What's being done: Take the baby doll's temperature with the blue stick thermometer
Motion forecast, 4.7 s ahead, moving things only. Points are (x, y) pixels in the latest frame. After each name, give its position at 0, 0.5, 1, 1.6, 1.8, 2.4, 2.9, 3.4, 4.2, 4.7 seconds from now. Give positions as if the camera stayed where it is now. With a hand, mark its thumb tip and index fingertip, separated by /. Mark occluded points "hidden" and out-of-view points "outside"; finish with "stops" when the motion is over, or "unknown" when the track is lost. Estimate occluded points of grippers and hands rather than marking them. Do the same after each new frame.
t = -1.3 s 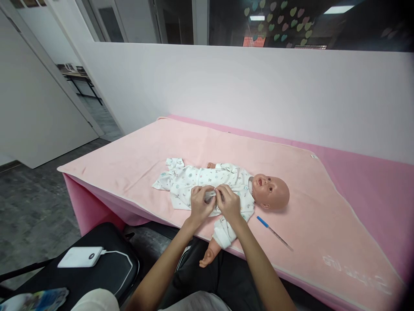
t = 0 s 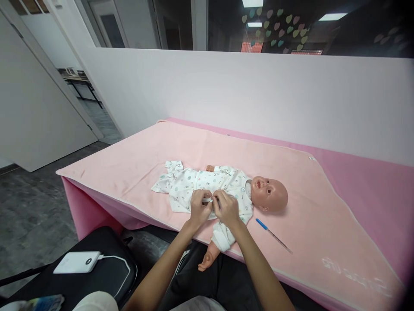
blue stick thermometer: (273, 235) (273, 235) (273, 235) (274, 234) (279, 226) (270, 231) (281, 213) (306, 230) (291, 229) (370, 259)
left hand: (208, 201)/(210, 198) (211, 197)/(212, 198) (211, 196)/(209, 194) (199, 191)/(198, 188) (200, 192)/(199, 189) (200, 192)/(200, 190) (201, 192)/(202, 191) stops
right hand: (215, 197)/(213, 199) (216, 195)/(214, 195) (244, 211)/(241, 204) (281, 241)/(281, 240) (289, 237)/(288, 240) (288, 225)/(297, 250) (321, 214)/(328, 242) (308, 208)/(320, 238) (313, 217)/(331, 254) (313, 215)/(321, 251)

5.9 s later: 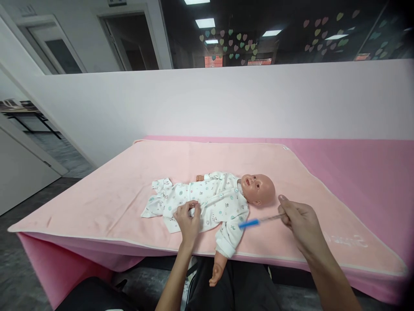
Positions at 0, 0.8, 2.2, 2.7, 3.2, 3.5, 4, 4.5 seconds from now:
right hand: (281, 196)/(291, 222) (274, 197)/(283, 219) (277, 230)/(278, 234) (249, 200)/(246, 198) (236, 194)/(230, 189) (238, 194)/(233, 190) (239, 194)/(235, 194) (238, 193)/(237, 195)

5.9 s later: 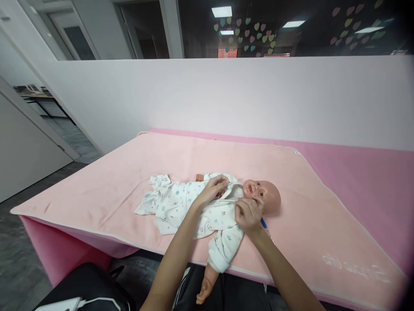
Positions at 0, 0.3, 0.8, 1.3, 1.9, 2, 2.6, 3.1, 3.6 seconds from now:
left hand: (229, 182)/(229, 185) (219, 201)/(220, 198) (215, 205)/(216, 203) (216, 202)/(217, 201) (214, 199)/(215, 201) (213, 199)/(215, 200) (214, 200)/(214, 200) (212, 201)/(211, 202) (200, 210)/(202, 207)
right hand: (240, 203)/(236, 204) (239, 203)/(234, 202) (217, 205)/(211, 200) (221, 204)/(214, 200) (216, 204)/(212, 200) (216, 204)/(212, 200) (217, 204)/(212, 203) stops

